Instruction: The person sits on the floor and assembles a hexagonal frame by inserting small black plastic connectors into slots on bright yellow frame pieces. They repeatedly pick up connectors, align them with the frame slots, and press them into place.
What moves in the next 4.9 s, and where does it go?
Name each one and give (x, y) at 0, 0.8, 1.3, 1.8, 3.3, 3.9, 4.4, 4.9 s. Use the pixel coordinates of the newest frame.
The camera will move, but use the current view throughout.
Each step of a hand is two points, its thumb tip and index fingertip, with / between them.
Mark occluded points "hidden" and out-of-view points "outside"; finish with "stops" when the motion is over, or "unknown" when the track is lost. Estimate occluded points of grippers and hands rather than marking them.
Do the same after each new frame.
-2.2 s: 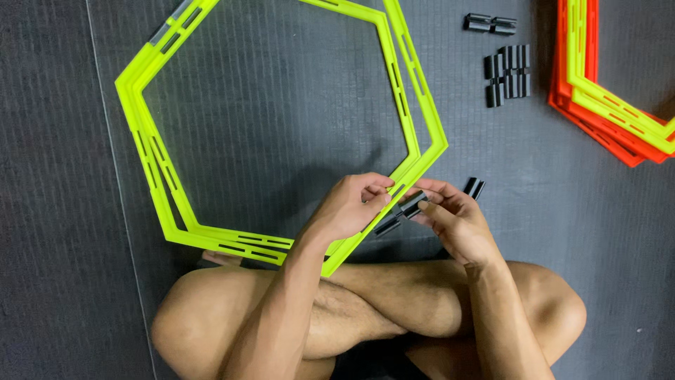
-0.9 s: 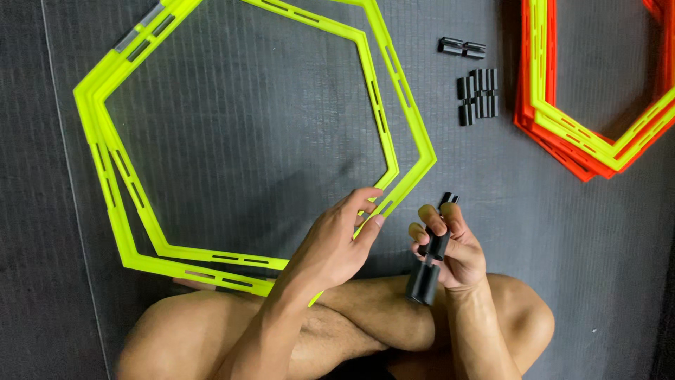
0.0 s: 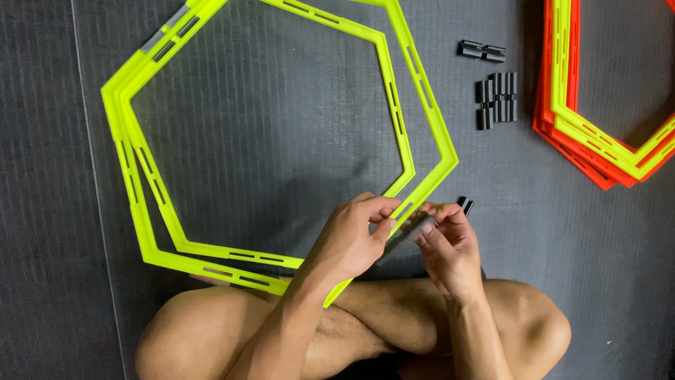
joined yellow hexagonal frames: (276, 133) (271, 132) (272, 134) (251, 125) (261, 130) (265, 128) (268, 128) (274, 123)
black plastic connector: (406, 232) (390, 234) (380, 233) (362, 226) (384, 228) (387, 222) stops
left hand: (389, 222)/(400, 207) (396, 221)/(398, 210) (390, 224)/(386, 212) (374, 212)/(373, 204) (378, 205)/(383, 205) (386, 203)/(390, 201) (382, 202)/(386, 210) (397, 213)/(388, 201)
right hand: (424, 226)/(435, 216) (399, 214)/(398, 206) (392, 212)/(392, 214) (371, 209)/(371, 209) (386, 217)/(393, 214) (398, 209)/(400, 206) (390, 199)/(392, 201) (394, 198)/(394, 198)

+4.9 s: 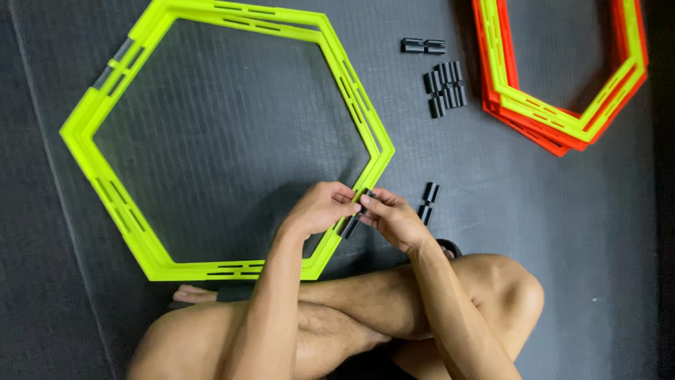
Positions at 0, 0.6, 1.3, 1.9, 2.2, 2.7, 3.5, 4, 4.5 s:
joined yellow hexagonal frames: (232, 141) (246, 145) (244, 147) (233, 135) (232, 137) (228, 140) (224, 142) (223, 143) (237, 144)
black plastic connector: (356, 214) (352, 215) (355, 221) (357, 197) (351, 203) (340, 205) (330, 208) (328, 211) (359, 228)
left hand: (363, 209)/(355, 199) (359, 208)/(353, 200) (357, 215)/(348, 211) (356, 211)/(346, 204) (343, 200)/(345, 197) (340, 198)/(346, 198) (347, 200)/(345, 198) (345, 200)/(343, 199) (331, 250)/(324, 243)
right hand: (358, 196)/(359, 196) (356, 195)/(357, 197) (353, 201)/(353, 202) (356, 200)/(358, 192) (357, 197)/(363, 192) (354, 191)/(364, 192) (348, 188)/(351, 194) (341, 190)/(347, 196) (354, 191)/(355, 197)

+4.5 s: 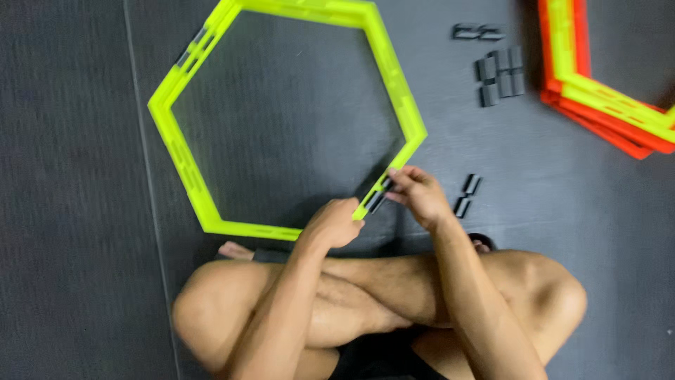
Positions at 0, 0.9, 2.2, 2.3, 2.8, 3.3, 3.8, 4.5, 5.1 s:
joined yellow hexagonal frames: (288, 118) (312, 116) (301, 126) (301, 123) (301, 118) stops
black plastic connector: (382, 194) (500, 153) stops
black plastic connector: (486, 81) (486, 81) (501, 96) (519, 95) (541, 155) (533, 166) (493, 176) (490, 172) (419, 193)
left hand: (362, 222)/(357, 216) (365, 207)/(353, 211) (379, 178)/(376, 190) (380, 175)/(376, 187) (376, 176)/(379, 179) (377, 178)/(378, 180) (374, 179)/(383, 177) (373, 189)/(375, 186) (377, 183)/(378, 180)
right hand: (391, 170)/(392, 177) (520, 146)/(522, 145) (501, 116)/(514, 101) (523, 124)/(524, 101) (565, 151)/(588, 102) (561, 160)/(569, 124) (519, 176)/(523, 146) (523, 178)/(530, 148) (435, 158)/(434, 172)

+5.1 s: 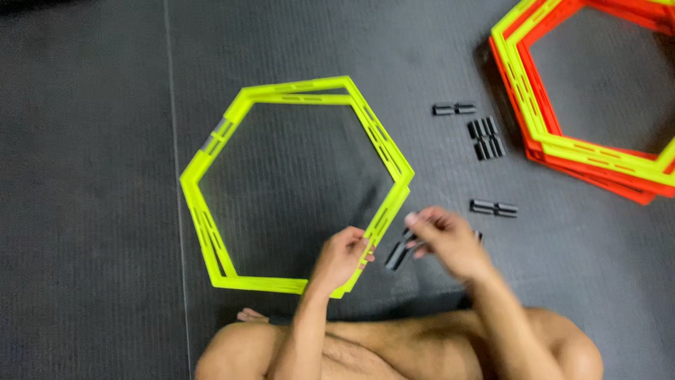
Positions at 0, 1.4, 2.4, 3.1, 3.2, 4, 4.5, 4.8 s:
joined yellow hexagonal frames: (295, 186) (295, 187) (284, 192) (276, 189) (272, 192) (283, 173) stops
black plastic connector: (404, 247) (389, 229) (380, 234) (385, 239) (383, 237) (344, 232) (393, 232) (391, 236)
left hand: (366, 240)/(368, 238) (385, 250)/(375, 246) (375, 242)/(362, 246) (371, 233)/(368, 234) (370, 235)/(366, 234) (358, 218)/(362, 216) (351, 223)/(354, 222) (360, 227)/(362, 227)
right hand: (410, 214)/(414, 227) (392, 218)/(390, 221) (393, 225)/(394, 219) (399, 248)/(397, 234) (395, 247)/(393, 233) (368, 252)/(364, 227) (413, 240)/(414, 222) (412, 234)/(417, 221)

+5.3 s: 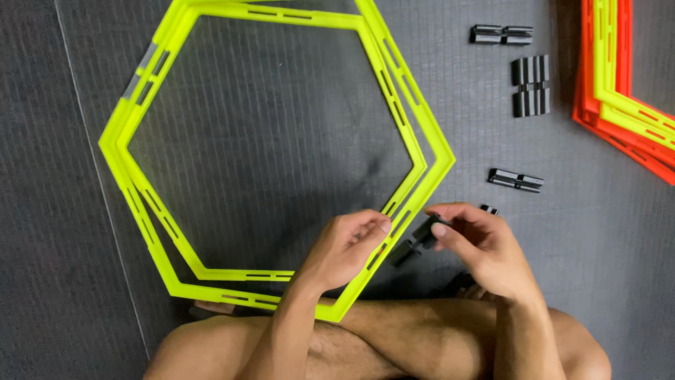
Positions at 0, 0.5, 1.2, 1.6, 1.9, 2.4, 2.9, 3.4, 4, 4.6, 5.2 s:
joined yellow hexagonal frames: (276, 152) (265, 149) (256, 150) (261, 154) (258, 158) (259, 157) (256, 151) (256, 151) (255, 148) stops
black plastic connector: (418, 242) (404, 246) (403, 247) (405, 248) (409, 246) (408, 248) (409, 237) (414, 238) (411, 241) (403, 235) (402, 233)
left hand: (386, 227)/(392, 228) (385, 232)/(391, 227) (380, 221)/(387, 229) (377, 218)/(386, 232) (375, 221)/(392, 220) (390, 222)/(395, 219) (382, 214)/(390, 215) (381, 215)/(390, 210) stops
right hand: (437, 230)/(428, 215) (427, 221)/(419, 211) (419, 222)/(412, 217) (416, 215)/(415, 216) (416, 201)/(418, 209) (418, 205)/(419, 211) (421, 225)/(419, 202) (434, 225)/(425, 203) (426, 222)/(426, 205) (417, 218)/(419, 202) (415, 218)/(418, 201)

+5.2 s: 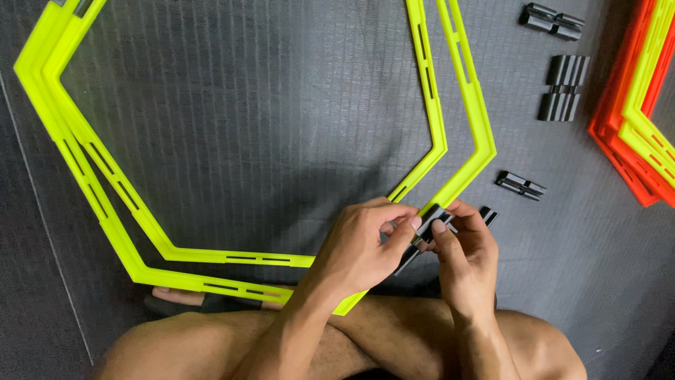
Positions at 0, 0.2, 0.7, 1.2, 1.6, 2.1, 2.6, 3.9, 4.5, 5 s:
joined yellow hexagonal frames: (255, 112) (255, 113) (251, 111) (269, 111) (279, 110) (272, 111) (261, 110) (252, 108) (244, 107) (245, 110)
black plastic connector: (420, 241) (421, 240) (419, 236) (429, 227) (437, 219) (421, 234) (426, 237) (426, 231) stops
right hand: (438, 227)/(441, 206) (435, 225)/(436, 209) (432, 216)/(429, 208) (430, 228)/(436, 222) (429, 225)/(428, 213) (441, 217)/(438, 220) (452, 217)/(440, 215) (441, 228)/(441, 221) (434, 222)/(439, 216) (425, 216)/(420, 204)

